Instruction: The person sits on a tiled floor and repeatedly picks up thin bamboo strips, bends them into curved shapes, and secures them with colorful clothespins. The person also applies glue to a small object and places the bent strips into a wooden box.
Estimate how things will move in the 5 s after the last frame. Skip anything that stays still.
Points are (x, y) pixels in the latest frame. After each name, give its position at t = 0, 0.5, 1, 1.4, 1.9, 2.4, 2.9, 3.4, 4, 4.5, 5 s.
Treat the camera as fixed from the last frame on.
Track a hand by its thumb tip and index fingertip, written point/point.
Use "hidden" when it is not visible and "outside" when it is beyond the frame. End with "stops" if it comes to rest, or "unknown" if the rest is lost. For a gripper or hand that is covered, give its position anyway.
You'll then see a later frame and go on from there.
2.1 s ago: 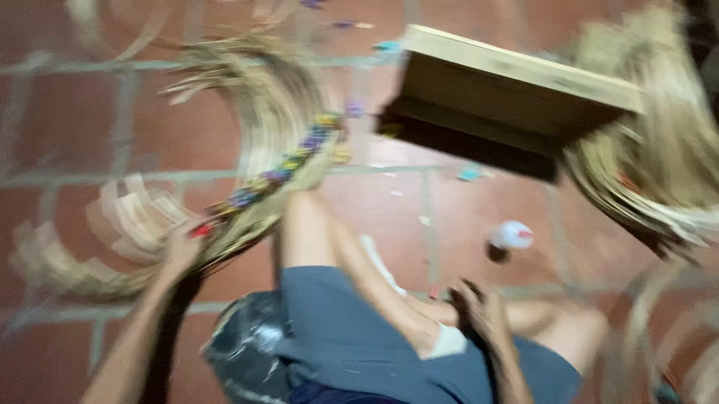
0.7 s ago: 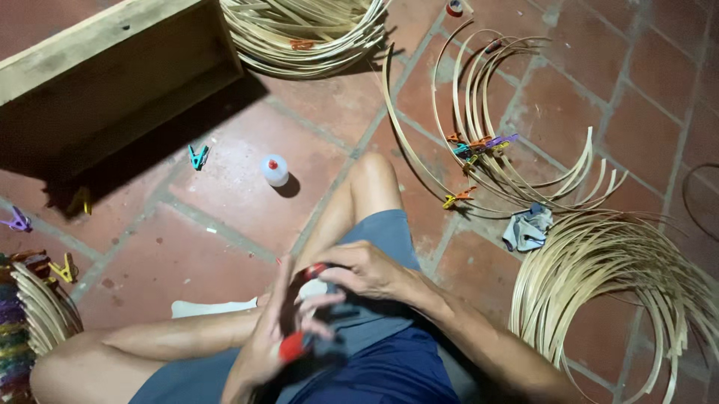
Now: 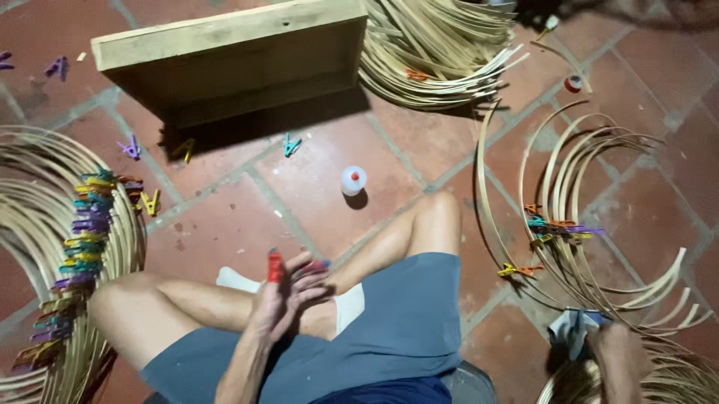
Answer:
white and blue work glove: (573, 330) (307, 244) (301, 253) (311, 232) (290, 242) (320, 271) (270, 247) (244, 239) (253, 244) (248, 237) (267, 234)
glue bottle with red nozzle: (354, 181) (354, 181) (354, 181) (354, 181) (354, 181) (354, 181) (354, 183) (323, 222) (297, 267) (286, 272) (284, 267)
left hand: (280, 259)/(310, 257) (291, 246)/(295, 237) (275, 263)/(238, 245) (266, 260)/(266, 249) (279, 248)/(285, 242) (328, 267)/(323, 255) (269, 255)/(275, 242) (247, 244)/(251, 235) (251, 267)/(254, 237) (256, 252)/(248, 240) (243, 263)/(259, 262)
right hand: (581, 315)/(592, 319) (344, 254)/(338, 250) (322, 255)/(318, 249) (337, 228)/(333, 222) (327, 228)/(322, 230) (326, 223)/(320, 214) (340, 197)/(357, 180) (320, 237)/(325, 205) (300, 281)/(289, 243) (295, 282)/(281, 250) (287, 281)/(281, 247)

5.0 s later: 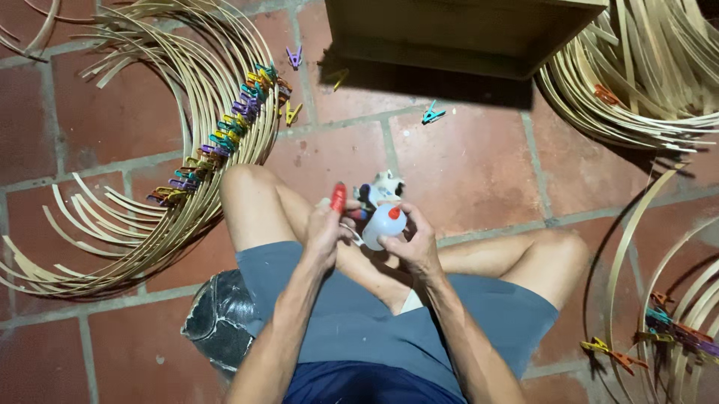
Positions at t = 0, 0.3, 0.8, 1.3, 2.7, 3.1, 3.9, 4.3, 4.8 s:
white and blue work glove: (383, 189) (385, 189) (374, 192) (379, 197) (361, 181) stops
glue bottle with red nozzle: (384, 226) (380, 232) (390, 237) (390, 249) (368, 234) (368, 238) stops
left hand: (344, 202)/(357, 208) (361, 205)/(369, 201) (361, 219)/(369, 214) (367, 222)/(369, 220) (357, 207)/(358, 209) (357, 204)/(354, 208) stops
right hand: (381, 240)/(388, 206) (376, 248)/(381, 211) (384, 245)/(388, 214) (387, 258)/(384, 227) (359, 253)/(377, 215) (367, 248)/(374, 214) (365, 248)/(374, 209) stops

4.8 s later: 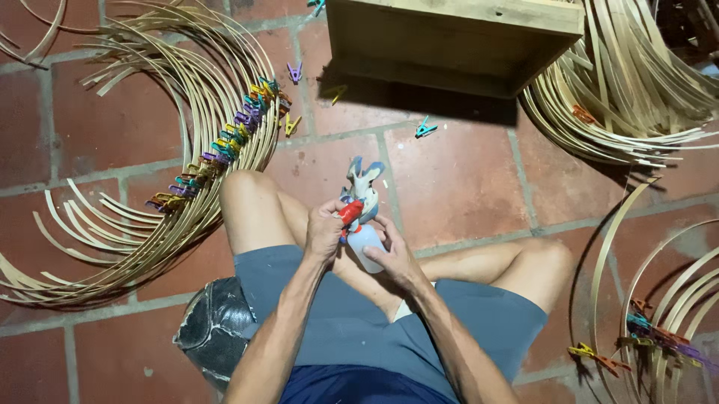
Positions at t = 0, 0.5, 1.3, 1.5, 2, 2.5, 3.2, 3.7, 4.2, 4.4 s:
white and blue work glove: (362, 189) (358, 195) (365, 193) (373, 194) (370, 191) (352, 186) (371, 185) (371, 184) (300, 163) (211, 163)
glue bottle with red nozzle: (367, 246) (367, 254) (386, 248) (384, 251) (371, 251) (373, 255) (383, 246) (375, 240) (386, 238) (437, 213)
left hand: (355, 210)/(351, 216) (325, 195)/(326, 197) (360, 225)/(370, 219) (368, 221)/(370, 215) (363, 212)/(367, 216) (317, 195)/(322, 183) (368, 225)/(373, 218) (373, 212)/(376, 214) (290, 177)/(294, 171) (196, 200)/(201, 187)
right hand: (364, 253)/(371, 216) (368, 256)/(360, 238) (393, 245)/(381, 229) (390, 248)/(379, 232) (371, 250)/(367, 234) (373, 254)/(366, 239) (378, 249)/(381, 224) (367, 250)/(379, 220) (377, 246)/(390, 219) (427, 219)/(444, 197)

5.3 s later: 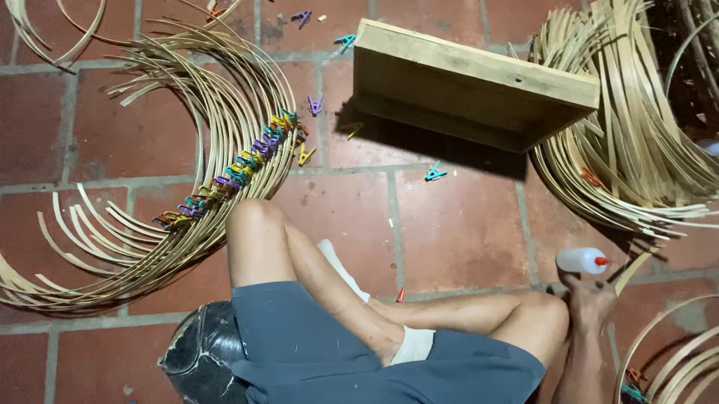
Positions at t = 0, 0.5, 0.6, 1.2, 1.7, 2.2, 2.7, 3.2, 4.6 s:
yellow clothespin: (304, 155) (304, 155) (304, 155) (315, 157) (361, 246) stops
left hand: (190, 303)/(191, 292) (203, 291)/(198, 283) (211, 274)/(203, 262) (340, 168)/(338, 154) (335, 111)/(332, 84) (334, 31)/(321, 21) (348, 71)/(344, 59) (321, 83)/(322, 82) (396, 221)/(393, 211)
right hand: (563, 274)/(575, 286) (439, 173)/(453, 157) (428, 167)/(437, 156) (343, 131)/(339, 116) (366, 139)/(366, 129) (382, 153)/(379, 139) (390, 159)/(387, 148) (388, 163)/(386, 151) (565, 184)/(570, 181)

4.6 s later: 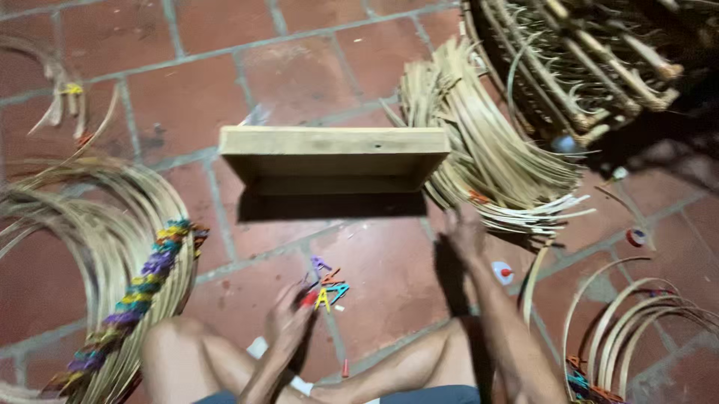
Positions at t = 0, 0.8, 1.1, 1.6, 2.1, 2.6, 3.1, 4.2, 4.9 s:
small bunch of curved bamboo strips: hidden hidden hidden (502, 204) (506, 180) (503, 186) outside (281, 367) outside
left hand: (307, 302)/(302, 291) (301, 356)/(302, 346) (302, 346)/(294, 343) (337, 296)/(316, 272) (344, 311)/(329, 287) (345, 309)/(330, 286) (341, 305)/(328, 281) outside/(336, 385) outside
right hand: (450, 211)/(453, 206) (464, 212)/(474, 204) (489, 206)/(487, 195) (501, 209)/(499, 202) (525, 201)/(537, 198) (518, 205)/(523, 208) (693, 145)/(662, 161) (374, 352)/(380, 347) outside/(425, 384)

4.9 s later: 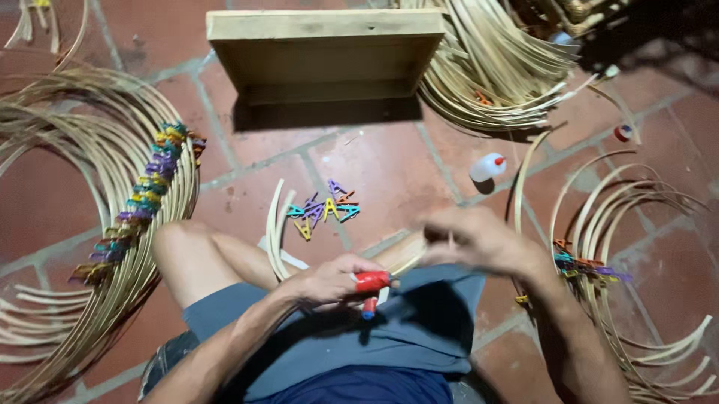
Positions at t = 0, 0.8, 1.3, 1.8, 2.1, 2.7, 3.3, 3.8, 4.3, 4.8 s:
small bunch of curved bamboo strips: (309, 290) (309, 291) (304, 272) (302, 262) (306, 153) (311, 26) (305, 28) (315, 34) stops
small bunch of curved bamboo strips: hidden hidden hidden hidden hidden (506, 105) outside (484, 111) (430, 88) (418, 143)
left hand: (384, 285)/(397, 293) (399, 279)/(411, 287) (401, 299)/(406, 314) (409, 293)/(411, 287) (421, 217)/(422, 203) (360, 111)/(353, 109) (351, 152)/(340, 134) (450, 144)/(456, 124) (453, 137)/(461, 121) (441, 206)/(443, 203)
right hand: (430, 256)/(419, 232) (434, 245)/(405, 244) (404, 255)/(398, 280) (428, 257)/(417, 278) (479, 177)/(465, 178) (478, 108)/(481, 107) (597, 18)/(593, 24) (444, 165)/(438, 176) (406, 219)/(404, 212) (414, 263)/(412, 252)

